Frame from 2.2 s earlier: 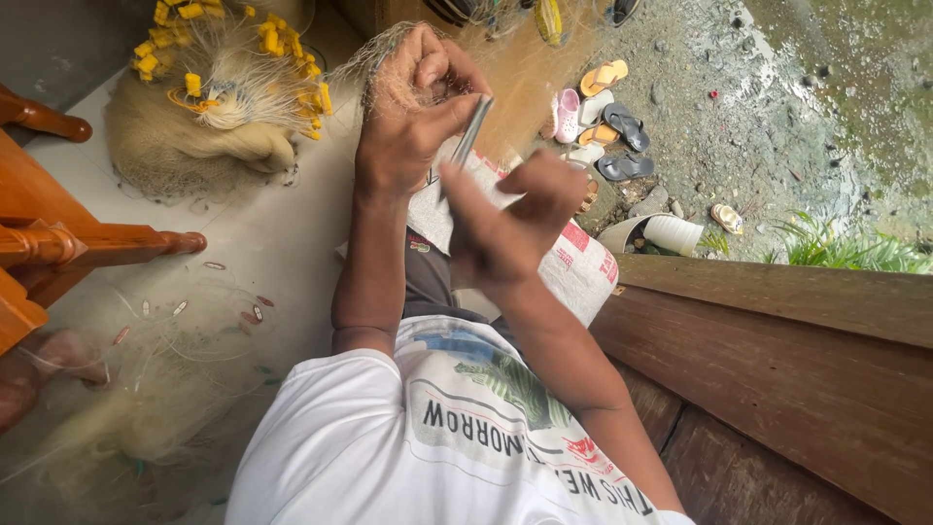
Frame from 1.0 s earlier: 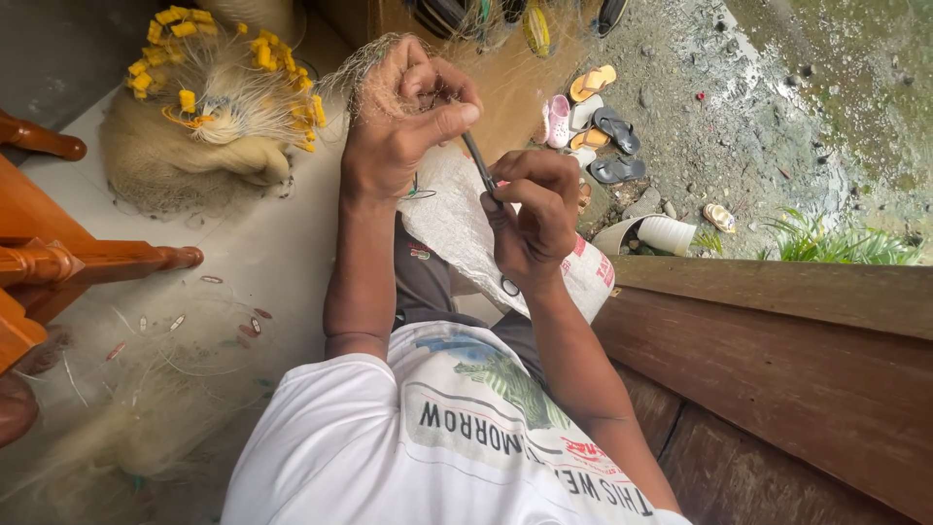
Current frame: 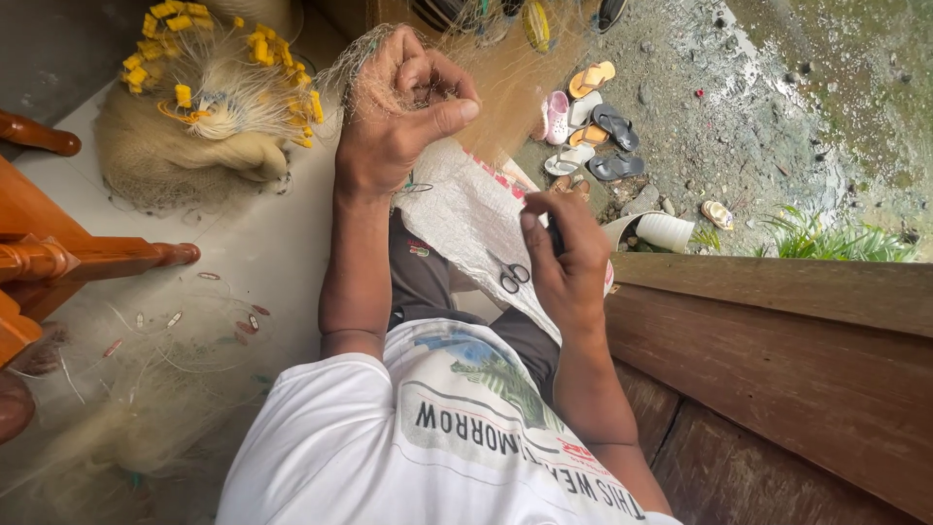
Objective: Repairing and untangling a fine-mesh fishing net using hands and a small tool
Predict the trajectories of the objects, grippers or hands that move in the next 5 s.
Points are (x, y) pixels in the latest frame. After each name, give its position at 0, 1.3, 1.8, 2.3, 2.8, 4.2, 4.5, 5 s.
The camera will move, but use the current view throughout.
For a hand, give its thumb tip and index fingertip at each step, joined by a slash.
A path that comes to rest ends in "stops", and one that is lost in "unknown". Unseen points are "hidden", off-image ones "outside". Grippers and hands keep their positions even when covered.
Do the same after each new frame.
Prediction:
fine-mesh tan fishing net: (376, 79) (351, 69) (365, 74) (409, 99) (412, 101) (382, 102) (383, 95) (418, 134)
left hand: (474, 107)/(421, 88) (445, 93)/(387, 82) (440, 66)/(415, 66) (457, 98)/(492, 88) (462, 103)/(488, 90) (458, 113)/(452, 114) (458, 113)/(428, 102) (508, 120)/(483, 117)
right hand: (528, 216)/(527, 206) (610, 174)/(607, 179) (565, 196)/(561, 201) (580, 215)/(572, 219) (592, 223)/(585, 228) (555, 244)/(546, 245) (554, 237)/(546, 238) (469, 260)/(446, 240)

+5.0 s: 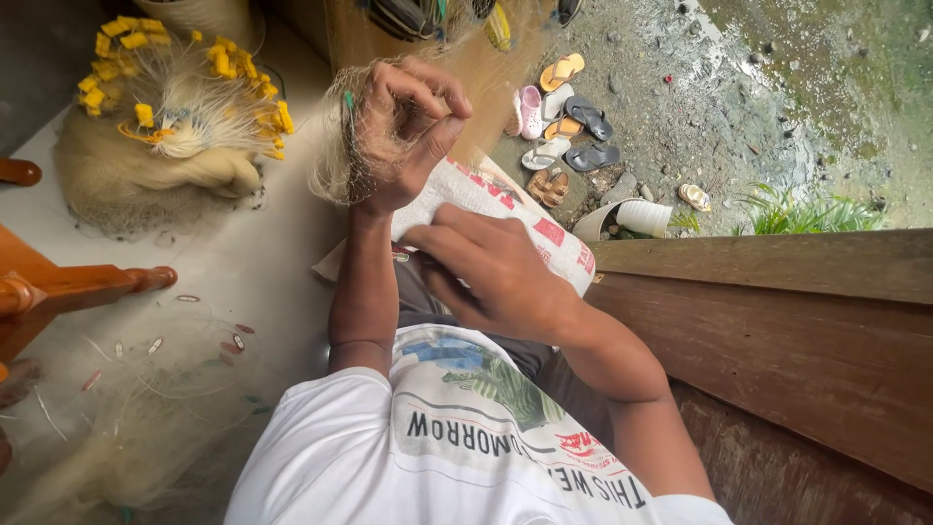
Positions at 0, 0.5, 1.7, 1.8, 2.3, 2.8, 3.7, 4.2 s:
fine-mesh tan fishing net: (367, 131) (338, 105) (323, 96) (311, 91) (314, 86) (336, 79) (322, 85) (333, 89)
dark netting needle: hidden hidden hidden outside (441, 90) (458, 88) (457, 122) hidden
left hand: (459, 111)/(433, 109) (416, 106)/(402, 95) (402, 88)/(356, 79) (387, 86)/(346, 72) (398, 87)/(355, 74) (422, 87)/(381, 72) (412, 85)/(368, 72) (411, 82)/(370, 76)
right hand: (432, 257)/(406, 238) (349, 201)/(317, 167) (494, 19)/outside (578, 27)/outside (444, 99)/(436, 79) (460, 95)/(477, 67) (472, 123)/(454, 113) (468, 180)/(447, 180)

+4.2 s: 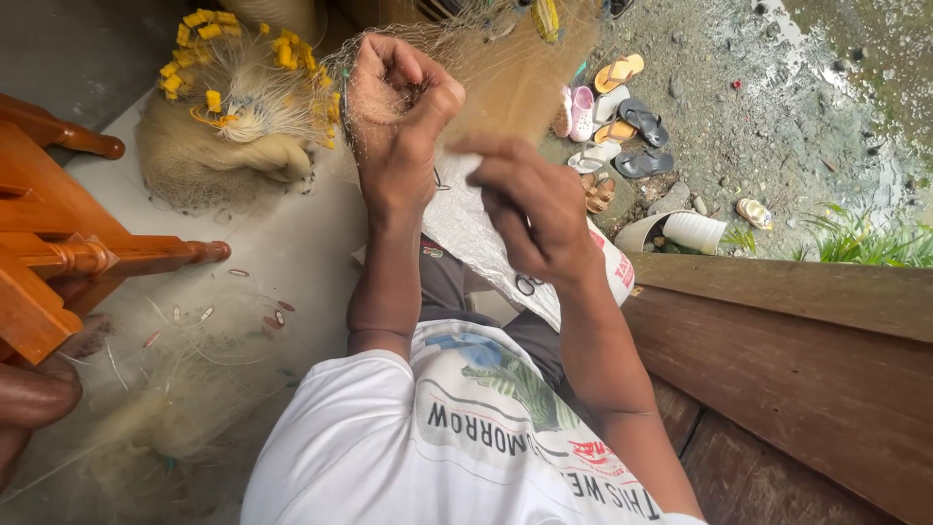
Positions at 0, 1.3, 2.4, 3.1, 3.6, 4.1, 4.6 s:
fine-mesh tan fishing net: (373, 95) (370, 94) (394, 93) (381, 113) (372, 110) (373, 111) (378, 104)
dark netting needle: hidden (477, 89) (501, 87) (546, 102) (514, 124) (475, 103) (485, 131)
left hand: (449, 90)/(409, 83) (450, 97)/(411, 85) (478, 105)/(444, 86) (479, 118)/(427, 104) (465, 118)/(412, 102) (463, 122)/(408, 102) (456, 115)/(407, 92)
right hand: (496, 191)/(475, 189) (483, 99)/(473, 83) (535, 109)/(555, 61) (570, 121)/(572, 98) (545, 169)/(551, 145) (589, 157)/(582, 133) (551, 150)/(526, 110)

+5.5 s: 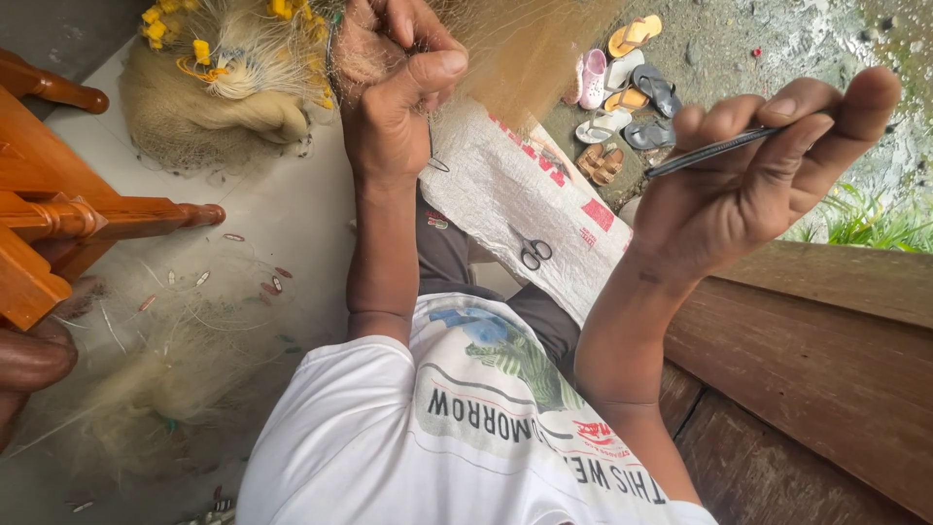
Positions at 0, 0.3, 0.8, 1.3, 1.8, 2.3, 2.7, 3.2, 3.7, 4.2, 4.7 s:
fine-mesh tan fishing net: (364, 55) (368, 55) (374, 68) (387, 70) (373, 52) (372, 77) (375, 87) (380, 103) (384, 77) (446, 49) (452, 38)
dark netting needle: (714, 149) (785, 130) (648, 103) (662, 112) (654, 140) (646, 164) (641, 182) (619, 216) (573, 233) (532, 231) (563, 245)
left hand: (454, 60)/(402, 41) (459, 66)/(408, 47) (478, 70)/(417, 55) (482, 72)/(430, 62) (447, 35)/(412, 50) (450, 53)/(413, 65) (455, 75)/(411, 76) (462, 92)/(414, 90) (466, 69)/(433, 61) (499, 48)/(513, 49) (521, 24)/(578, 33)
right hand: (817, 127)/(880, 82) (764, 115)/(777, 96) (618, 70)/(618, 86) (634, 84)/(627, 94) (608, 96)/(606, 98) (618, 125)/(609, 127) (611, 151)/(609, 151) (595, 193)/(589, 191) (557, 212)/(545, 212) (508, 207)/(504, 205) (540, 220)/(534, 218)

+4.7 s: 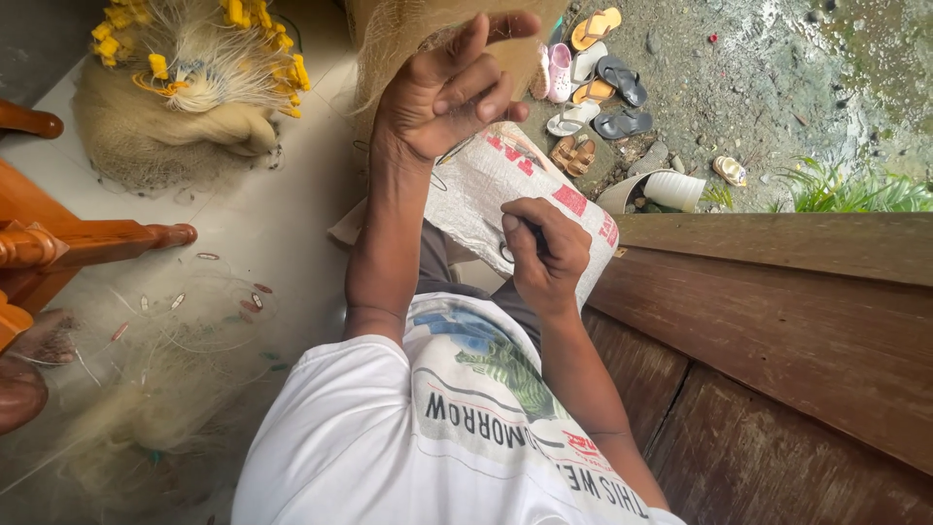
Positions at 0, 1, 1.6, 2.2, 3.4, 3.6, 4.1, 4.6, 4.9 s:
fine-mesh tan fishing net: (408, 41) (369, 66) (377, 57) (393, 58) (367, 44) (370, 40) (382, 27) (365, 36) (371, 32)
dark netting needle: (536, 238) (518, 236) (523, 236) (551, 201) (486, 51) (485, 58) (484, 80) (642, 154) hidden
left hand: (475, 22)/(532, 29) (435, 73)/(451, 69) (471, 59)/(455, 48) (481, 71)/(457, 62) (455, 63)/(445, 64) (457, 62)/(451, 67) (445, 59)/(448, 50) (444, 63)/(439, 59) (442, 62)/(436, 57)
right hand: (512, 216)/(505, 214) (489, 214)/(484, 213) (497, 215)/(489, 208) (532, 209)/(533, 162) (520, 38)/(504, 47) (529, 33)/(496, 42) (408, 202)/(417, 202) (629, 178)/(644, 158) (512, 86)/(509, 67)

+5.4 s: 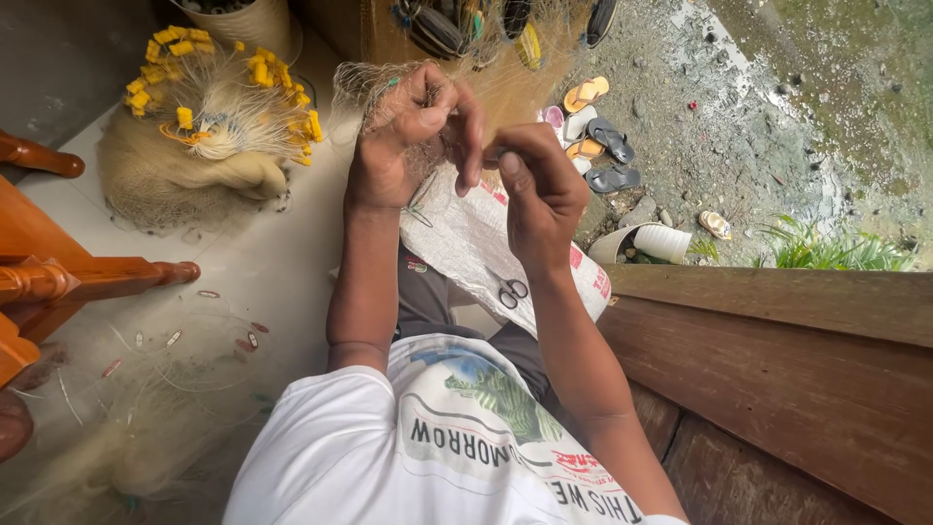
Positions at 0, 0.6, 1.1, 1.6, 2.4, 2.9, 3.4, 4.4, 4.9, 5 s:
fine-mesh tan fishing net: (388, 102) (377, 105) (391, 103) (391, 101) (377, 116) (397, 103) (387, 71) (379, 90) (363, 88) (362, 89)
dark netting needle: hidden hidden (528, 205) (511, 214) (481, 228) (468, 221) (474, 220) (529, 215) hidden hidden
left hand: (445, 116)/(444, 117) (457, 119)/(441, 119) (465, 126)/(485, 103) (430, 117)/(439, 118) (459, 113)/(449, 123) (435, 90)/(420, 103) (461, 85)/(466, 87) (467, 121)/(464, 131) (451, 116)/(457, 125) (449, 115)/(457, 124)
right hand: (505, 160)/(501, 134) (493, 212)/(489, 191) (524, 211)/(529, 195) (510, 219)/(502, 203) (478, 238)/(461, 234) (464, 210)/(459, 203) (469, 203)/(461, 194) (502, 198)/(499, 186) (489, 218)/(480, 215) (489, 222)/(481, 218)

